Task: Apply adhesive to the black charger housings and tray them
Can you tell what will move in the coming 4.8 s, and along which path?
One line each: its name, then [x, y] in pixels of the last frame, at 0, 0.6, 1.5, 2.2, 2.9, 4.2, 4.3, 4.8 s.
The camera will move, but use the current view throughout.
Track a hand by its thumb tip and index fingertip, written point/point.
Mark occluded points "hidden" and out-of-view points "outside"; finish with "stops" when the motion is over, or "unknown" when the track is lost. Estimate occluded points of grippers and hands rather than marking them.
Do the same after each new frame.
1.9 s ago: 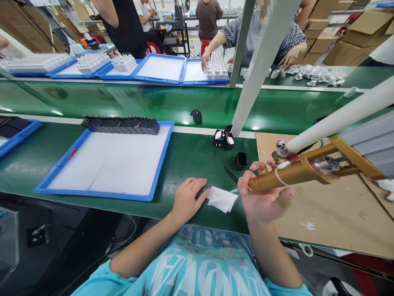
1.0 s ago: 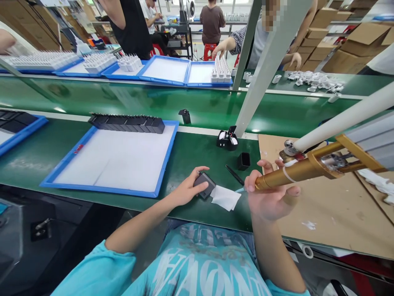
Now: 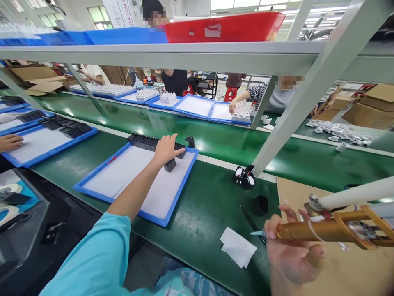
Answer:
gold adhesive dispenser gun: [337, 229] [351, 237] [349, 231] [347, 231] [347, 230] [350, 227] stops
black charger housing: [190, 142] [201, 139] [213, 204] [205, 213] [204, 224] [214, 215] [215, 214] [217, 221]
left hand: [183, 150]/[178, 135] [205, 141]/[202, 139] [208, 195]/[208, 198] [212, 223]/[204, 205] [206, 218]/[211, 217] [221, 225]/[223, 208] [221, 223]/[225, 203] [223, 228]/[227, 208]
right hand: [326, 246]/[300, 213] [330, 255]/[308, 218] [326, 252]/[311, 219] [328, 254]/[311, 218] [324, 250]/[308, 217] [319, 245]/[308, 215] stops

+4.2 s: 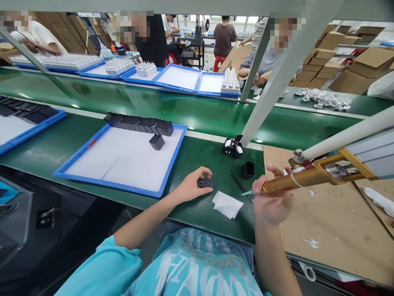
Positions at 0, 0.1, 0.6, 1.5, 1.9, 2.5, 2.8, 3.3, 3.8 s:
gold adhesive dispenser gun: [320, 172] [319, 172] [319, 173] [311, 169] [291, 163] [293, 166] [289, 165] [287, 166] [300, 165]
black charger housing: [205, 183] [206, 182] [207, 187] [204, 191] [204, 193] [205, 195] [207, 192] [211, 193] [205, 186]
left hand: [212, 190]/[212, 176] [211, 189]/[214, 172] [213, 192]/[217, 176] [205, 199]/[210, 178] [207, 198]/[204, 186] [209, 199]/[203, 188] [211, 198]/[205, 187] [217, 196]/[212, 185] [211, 192]/[210, 176]
right hand: [293, 190]/[286, 169] [293, 190]/[286, 169] [292, 190]/[285, 170] [282, 187]/[271, 166] [263, 184]/[248, 157] [266, 186]/[250, 161] [263, 184]/[248, 159] [263, 186]/[243, 164] [281, 183]/[262, 164]

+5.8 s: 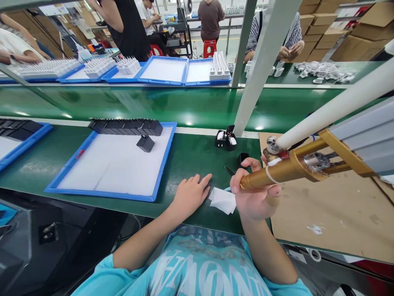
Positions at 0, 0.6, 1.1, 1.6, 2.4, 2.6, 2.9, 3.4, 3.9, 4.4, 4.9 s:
gold adhesive dispenser gun: [300, 164] [294, 165] [283, 169] [286, 170] [308, 155] [311, 154] [306, 159] [303, 159] [284, 153] [277, 154] [269, 153]
black charger housing: [146, 144] [146, 144] [140, 139] [93, 134] [95, 138] stops
black charger housing: [205, 188] [162, 152] [149, 141] [84, 140] stops
black charger housing: [220, 139] [220, 139] [220, 139] [220, 139] [220, 139] [219, 138] [201, 165] [198, 174] [195, 181] [196, 190] [198, 188]
left hand: [207, 186]/[209, 175] [169, 154]/[167, 146] [154, 144]/[149, 130] [103, 135]/[85, 124] [209, 147]/[219, 126] [217, 147]/[226, 125] [208, 176]/[204, 162] [204, 178]/[211, 165] [199, 185]/[198, 175] [201, 196]/[197, 186] [204, 193]/[200, 183]
right hand: [279, 185]/[259, 166] [280, 185]/[262, 161] [287, 178]/[267, 159] [290, 180]/[271, 160] [277, 182]/[266, 160] [276, 181]/[265, 161] [276, 185]/[262, 163] [273, 183]/[262, 163] [253, 179]/[243, 153] [243, 179]/[228, 165] [238, 178]/[227, 151]

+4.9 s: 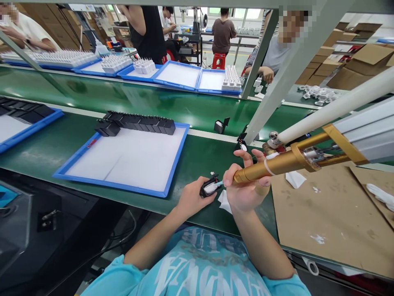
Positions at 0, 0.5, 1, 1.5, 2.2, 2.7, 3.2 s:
gold adhesive dispenser gun: [300, 156] [300, 157] [313, 158] [316, 160] [315, 161] [311, 165] [312, 165]
black charger housing: [210, 188] [215, 188] [210, 178] [208, 188] [208, 189] [191, 171] [147, 139]
left hand: [215, 194]/[211, 184] [219, 194]/[218, 178] [217, 183]/[218, 171] [213, 190]/[221, 181] [214, 192]/[216, 186] [194, 173]/[194, 163] [159, 115]/[149, 106]
right hand: [269, 176]/[254, 153] [272, 178]/[253, 155] [291, 177]/[272, 158] [294, 178]/[277, 161] [294, 178]/[277, 163] [296, 180]/[278, 160] [298, 181]/[278, 160]

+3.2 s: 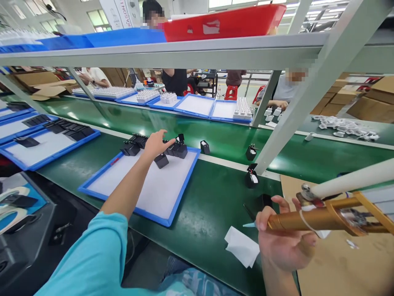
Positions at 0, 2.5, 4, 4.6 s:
gold adhesive dispenser gun: [332, 216] [332, 213] [334, 215] [342, 216]
black charger housing: [180, 140] [211, 147] [205, 206] [208, 205]
black charger housing: [205, 147] [222, 147] [229, 190] [229, 190]
black charger housing: [251, 152] [229, 145] [243, 188] [243, 188]
left hand: [175, 140]/[168, 132] [227, 150]/[221, 147] [209, 211]/[206, 198] [211, 213]/[207, 202]
right hand: [318, 233]/[292, 202] [309, 231]/[290, 205] [312, 234]/[298, 205] [313, 236]/[297, 204]

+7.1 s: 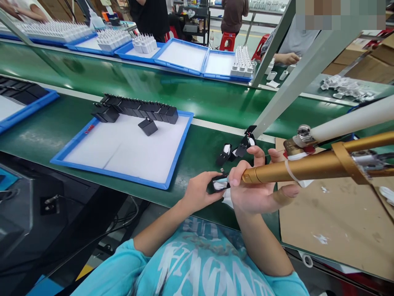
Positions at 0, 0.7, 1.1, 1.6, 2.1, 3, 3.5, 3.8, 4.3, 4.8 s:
gold adhesive dispenser gun: [336, 163] [347, 166] [347, 167] [347, 168] [334, 167] [340, 163] [350, 164] [348, 165] [347, 168] [344, 169]
black charger housing: [148, 127] [148, 127] [148, 127] [148, 127] [160, 129] [111, 112] stops
black charger housing: [219, 183] [214, 177] [215, 180] [213, 185] [148, 129] [121, 113] [122, 116] stops
black charger housing: [225, 154] [225, 154] [225, 154] [225, 154] [225, 154] [225, 154] [224, 154] [217, 163] [213, 173] [209, 173]
left hand: [222, 190]/[220, 175] [217, 178]/[222, 170] [214, 182]/[223, 171] [216, 186]/[218, 177] [169, 135]/[166, 126] [140, 108]/[128, 92] [217, 156]/[232, 151] [216, 163]/[216, 159] [210, 168]/[215, 171] [211, 183]/[212, 161]
right hand: [299, 185]/[270, 151] [309, 183]/[291, 157] [311, 183]/[293, 158] [312, 185]/[294, 159] [312, 185]/[291, 157] [307, 180]/[289, 153] [313, 182]/[294, 159] stops

